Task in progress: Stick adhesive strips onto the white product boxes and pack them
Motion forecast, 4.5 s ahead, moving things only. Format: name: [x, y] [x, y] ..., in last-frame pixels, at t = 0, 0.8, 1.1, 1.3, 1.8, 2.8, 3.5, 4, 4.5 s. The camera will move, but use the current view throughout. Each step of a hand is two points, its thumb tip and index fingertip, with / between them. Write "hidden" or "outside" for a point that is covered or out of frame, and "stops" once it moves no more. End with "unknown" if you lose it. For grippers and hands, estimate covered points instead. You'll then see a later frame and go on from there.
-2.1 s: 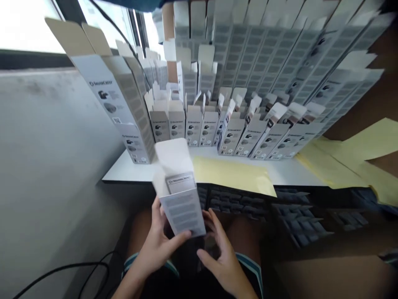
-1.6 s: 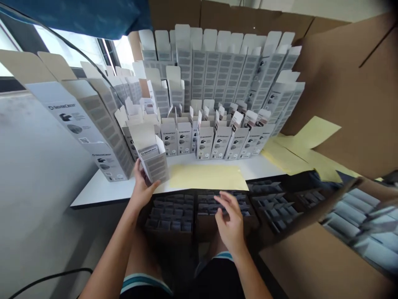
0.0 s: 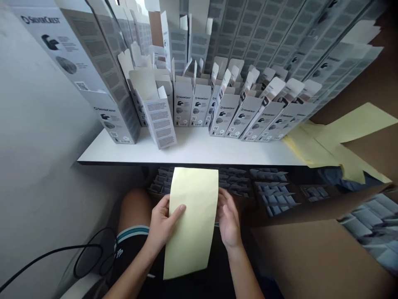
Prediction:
yellow adhesive backing sheet: [192, 220] [197, 238] [201, 249] [202, 250] [199, 262] [230, 193] [254, 180] [247, 168] [241, 159]
left hand: [184, 205]/[182, 197] [188, 223]/[198, 211] [192, 227]/[201, 215] [195, 228]/[196, 225] [195, 238]/[199, 238] [181, 208]/[181, 219] [212, 199]/[210, 206] [230, 198]/[227, 203] [197, 186]/[194, 195]
right hand: [221, 205]/[217, 192] [218, 226]/[210, 218] [213, 235]/[205, 234] [206, 235]/[203, 239] [202, 241]/[207, 258] [267, 179]/[265, 175] [288, 151]/[281, 153] unknown

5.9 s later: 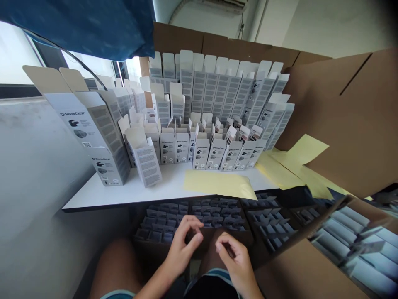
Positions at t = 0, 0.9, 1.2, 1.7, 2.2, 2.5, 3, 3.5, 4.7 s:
white product box: [200, 153] [197, 154] [194, 177] [165, 257] [167, 259] [165, 255] [164, 243] [162, 239] [159, 244]
left hand: [201, 233]/[202, 228] [192, 140]/[193, 139] [174, 165]/[170, 165] [146, 217]/[145, 218] outside/[167, 282] outside/[157, 286] [167, 293]/[157, 270] [166, 288]/[155, 270] [164, 293]/[153, 277]
right hand: [217, 242]/[217, 251] [222, 245]/[224, 255] [228, 249]/[224, 255] [174, 298]/outside [174, 294]/outside [191, 276]/[189, 289] [177, 297]/outside [170, 294]/outside [160, 298]/[156, 298]

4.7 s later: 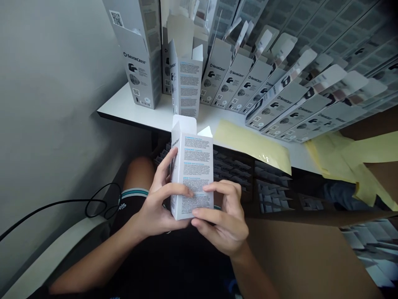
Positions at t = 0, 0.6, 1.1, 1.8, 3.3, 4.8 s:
white product box: [187, 86] [187, 86] [187, 86] [196, 93] [203, 110] [221, 105]
white product box: [192, 174] [200, 181] [218, 179] [285, 82] [244, 11] [256, 39]
left hand: [197, 212]/[192, 199] [199, 221]/[195, 207] [197, 212]/[213, 193] [198, 114]/[183, 89] [200, 125]/[201, 95] [202, 126]/[200, 114]
right hand: [200, 217]/[194, 215] [204, 227]/[200, 220] [220, 215]/[214, 172] [253, 119]/[267, 97] [220, 80]/[240, 35] [243, 119]/[255, 95]

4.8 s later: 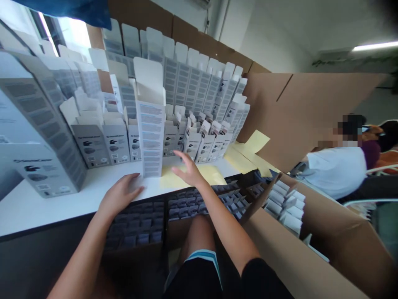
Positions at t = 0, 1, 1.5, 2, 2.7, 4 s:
yellow adhesive backing sheet: [193, 176] [173, 247] [168, 290] outside outside outside
left hand: [143, 186]/[139, 175] [154, 250]/[155, 239] [153, 273]/[156, 252] [154, 279]/[160, 264] [163, 284]/[165, 287] [163, 283]/[166, 287]
right hand: [172, 169]/[173, 151] [187, 273]/[171, 266] [171, 256]/[179, 265] [169, 270]/[179, 286] [168, 284]/[183, 293] [169, 287]/[182, 293]

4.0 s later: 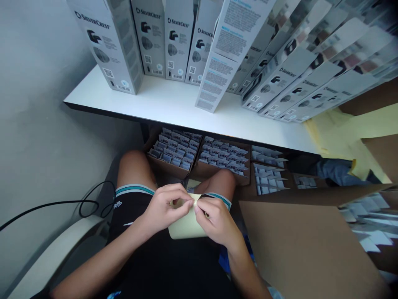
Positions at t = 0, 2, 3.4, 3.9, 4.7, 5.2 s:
yellow adhesive backing sheet: [188, 223] hidden [292, 124] stops
white product box: [267, 83] [267, 83] [267, 83] [269, 81] [220, 171] [209, 194]
left hand: [193, 201]/[194, 205] [197, 186]/[195, 195] unknown

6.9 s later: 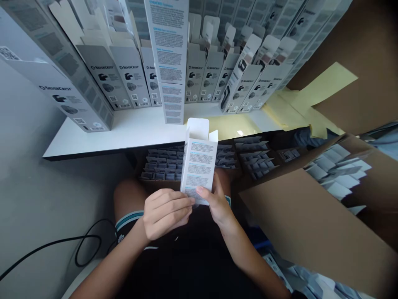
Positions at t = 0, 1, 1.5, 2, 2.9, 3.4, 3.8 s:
white product box: [199, 168] [200, 167] [198, 167] [195, 169] [224, 118] [200, 79] [199, 86]
left hand: [190, 212]/[192, 210] [193, 207]/[196, 209] [191, 212]/[189, 210] [191, 202]/[194, 202] [187, 192]/[183, 173] unknown
right hand: [196, 187]/[203, 172] [197, 186]/[205, 173] [196, 186]/[204, 172] [193, 188]/[201, 174] [211, 147]/[220, 124] [197, 105]/[201, 88] [203, 117]/[210, 96]

